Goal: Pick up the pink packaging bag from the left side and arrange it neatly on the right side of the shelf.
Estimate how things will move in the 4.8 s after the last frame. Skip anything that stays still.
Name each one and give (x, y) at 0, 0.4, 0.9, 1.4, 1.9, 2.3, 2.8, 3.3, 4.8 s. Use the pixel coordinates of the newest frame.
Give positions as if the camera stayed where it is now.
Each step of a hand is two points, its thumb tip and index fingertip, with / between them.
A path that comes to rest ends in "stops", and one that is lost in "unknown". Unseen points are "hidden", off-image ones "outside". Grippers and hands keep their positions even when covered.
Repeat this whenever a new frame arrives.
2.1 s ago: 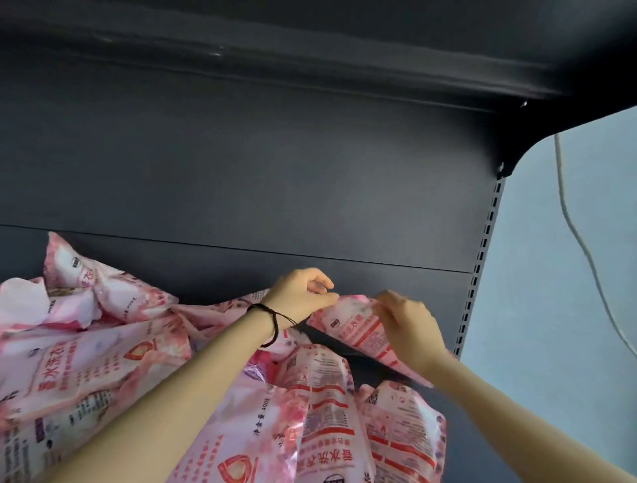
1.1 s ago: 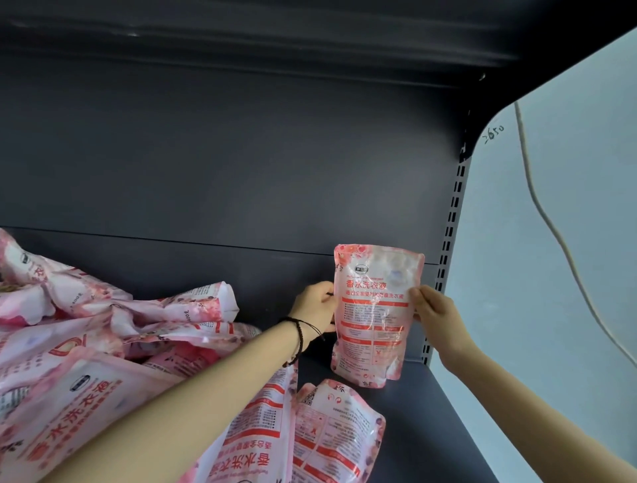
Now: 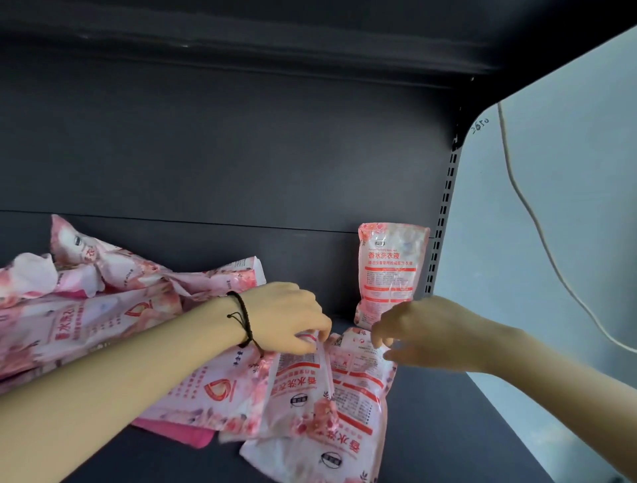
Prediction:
light pink floral detergent pouch: (348, 413) (348, 413) (344, 430) (335, 388) (356, 317) (388, 302) (395, 293) stops
light pink floral detergent pouch: (219, 281) (219, 281) (219, 281) (219, 281) (219, 281) (219, 281) (219, 281) hidden (223, 250)
left hand: (322, 338)/(329, 334) (324, 418)/(332, 399) outside/(320, 433) (310, 455)/(321, 408) (309, 283)/(312, 290) (359, 285)/(356, 273) (373, 271)/(371, 266) (289, 281)/(282, 279) (174, 241)/(171, 221)
right hand: (378, 354)/(368, 341) outside/(330, 455) outside/(319, 432) (350, 368)/(364, 374) (374, 292)/(372, 296) (416, 287)/(408, 291) (420, 280)/(410, 285) (414, 291)/(418, 290) (220, 214)/(219, 229)

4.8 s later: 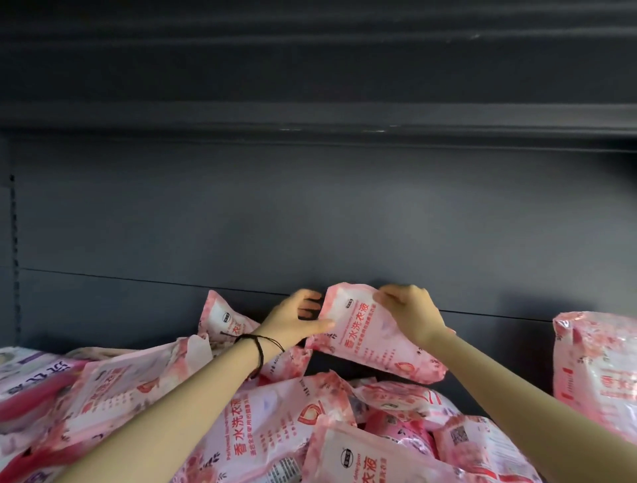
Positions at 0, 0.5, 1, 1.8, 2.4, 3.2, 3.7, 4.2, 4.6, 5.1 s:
light pink floral detergent pouch: (376, 334) (397, 295) (606, 376) outside outside stops
light pink floral detergent pouch: (408, 400) (408, 400) (408, 400) (408, 400) (408, 400) (408, 400) (405, 360) (428, 357) (429, 315) (527, 323)
left hand: (334, 324)/(323, 299) (366, 254)/(377, 255) (563, 307)/(569, 319) outside (629, 472)/(605, 456) (343, 401)/(333, 371) (379, 362)/(361, 304) (401, 337)/(397, 338) (397, 285)/(401, 297) (504, 280)/(514, 294)
right hand: (380, 294)/(381, 311) (435, 267)/(423, 277) outside outside outside (460, 408)/(444, 375) (423, 330)/(440, 350) (452, 342)/(444, 348) (469, 284)/(457, 293) outside/(628, 308)

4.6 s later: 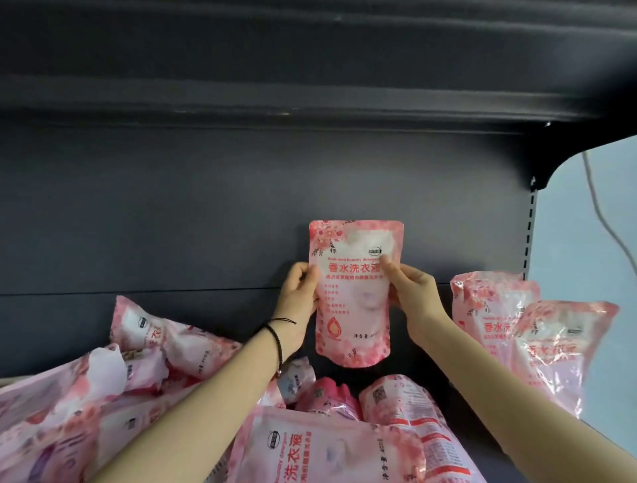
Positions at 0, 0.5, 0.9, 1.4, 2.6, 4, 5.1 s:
light pink floral detergent pouch: (353, 292) (434, 289) (484, 330) (518, 392) (545, 369) stops
light pink floral detergent pouch: (323, 453) (323, 453) (323, 453) (323, 453) (323, 453) (280, 360) (558, 421)
left hand: (318, 267)/(322, 279) (400, 254)/(409, 266) (490, 299)/(492, 303) (542, 366)/(546, 375) (259, 462)/(247, 441) (238, 319)/(251, 315) (505, 303)/(535, 332)
right hand: (379, 259)/(370, 270) (507, 244)/(489, 268) (603, 279)/(560, 300) outside/(595, 366) (439, 399)/(407, 377) (305, 287)/(300, 300) (623, 315)/(596, 356)

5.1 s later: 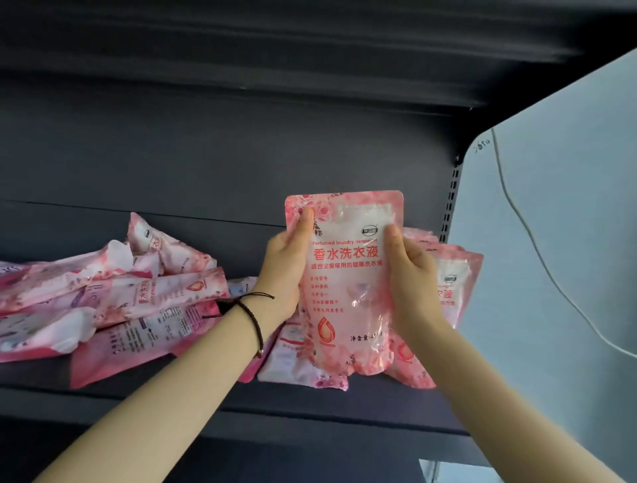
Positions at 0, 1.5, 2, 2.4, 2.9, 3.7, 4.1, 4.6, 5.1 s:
light pink floral detergent pouch: (345, 284) (426, 316) (433, 323) (438, 327) stops
light pink floral detergent pouch: (294, 359) (294, 359) (294, 359) (294, 359) (294, 359) (287, 289) (281, 268) (316, 267) (308, 260)
left hand: (314, 208)/(338, 231) (406, 290)/(394, 291) (384, 299)/(377, 304) (300, 313)/(290, 310) (270, 321)/(281, 309) (272, 295)/(286, 283) (286, 264)/(262, 268) (309, 261)/(311, 262) (299, 252)/(296, 248)
right hand: (388, 225)/(362, 244) (442, 307)/(465, 291) (487, 271)/(499, 262) (366, 277)/(358, 275) (344, 333)/(326, 333) (306, 277)/(309, 282) (304, 247)/(302, 250) (339, 257)/(343, 265) (342, 247)/(355, 237)

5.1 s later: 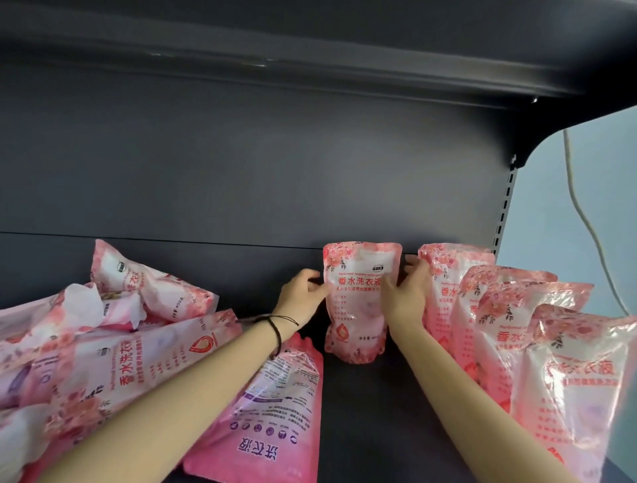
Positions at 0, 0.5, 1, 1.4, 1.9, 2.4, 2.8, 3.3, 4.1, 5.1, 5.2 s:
light pink floral detergent pouch: (358, 301) (364, 250) stops
hot pink detergent pouch: (267, 413) (267, 413) (267, 413) (273, 416) (296, 355) (309, 375) (321, 350) (365, 321) (371, 312) stops
left hand: (331, 282)/(323, 276) (268, 378)/(268, 363) (234, 479)/(247, 431) (220, 474)/(234, 452) (277, 303)/(278, 315) (267, 290)/(275, 291) (282, 293)/(295, 290) (336, 280)/(350, 284) (233, 321)/(218, 316) (74, 278)/(71, 276) (84, 263)/(79, 262)
right hand: (387, 275)/(402, 261) (314, 368)/(303, 352) (267, 466)/(265, 430) outside/(265, 454) (304, 441)/(306, 352) (336, 311)/(323, 323) (354, 315)/(341, 316) (393, 288)/(387, 293) (333, 284)/(315, 274) (155, 288)/(155, 276) (154, 275)/(160, 267)

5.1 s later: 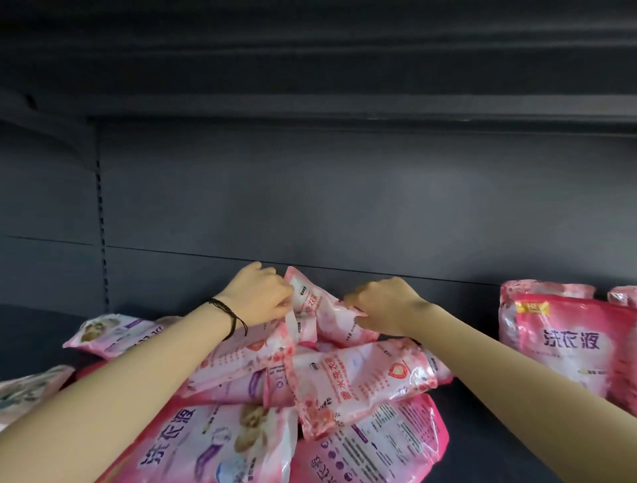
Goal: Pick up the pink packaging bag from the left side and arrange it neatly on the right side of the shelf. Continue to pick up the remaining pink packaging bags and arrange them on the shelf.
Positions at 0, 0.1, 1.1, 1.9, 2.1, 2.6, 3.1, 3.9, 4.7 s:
light pink floral detergent pouch: (326, 311) (326, 311) (341, 264) (600, 385) (629, 405) (599, 391) (586, 378) stops
light pink floral detergent pouch: (358, 383) (358, 383) (358, 383) (358, 383) (358, 383) (358, 383) (358, 383) (358, 383) (365, 354)
left hand: (292, 299)/(283, 297) (293, 287)/(283, 285) (320, 218)/(331, 225) (557, 309)/(567, 319) (607, 329)/(606, 339) (585, 373)/(588, 365) (524, 358)/(510, 358) (256, 341)/(246, 326) (322, 299)/(324, 286)
right hand: (352, 312)/(346, 301) (345, 300)/(343, 292) (372, 219)/(365, 236) outside outside outside/(626, 385) (632, 346)/(620, 319) (354, 331)/(344, 316) (338, 311)/(337, 317)

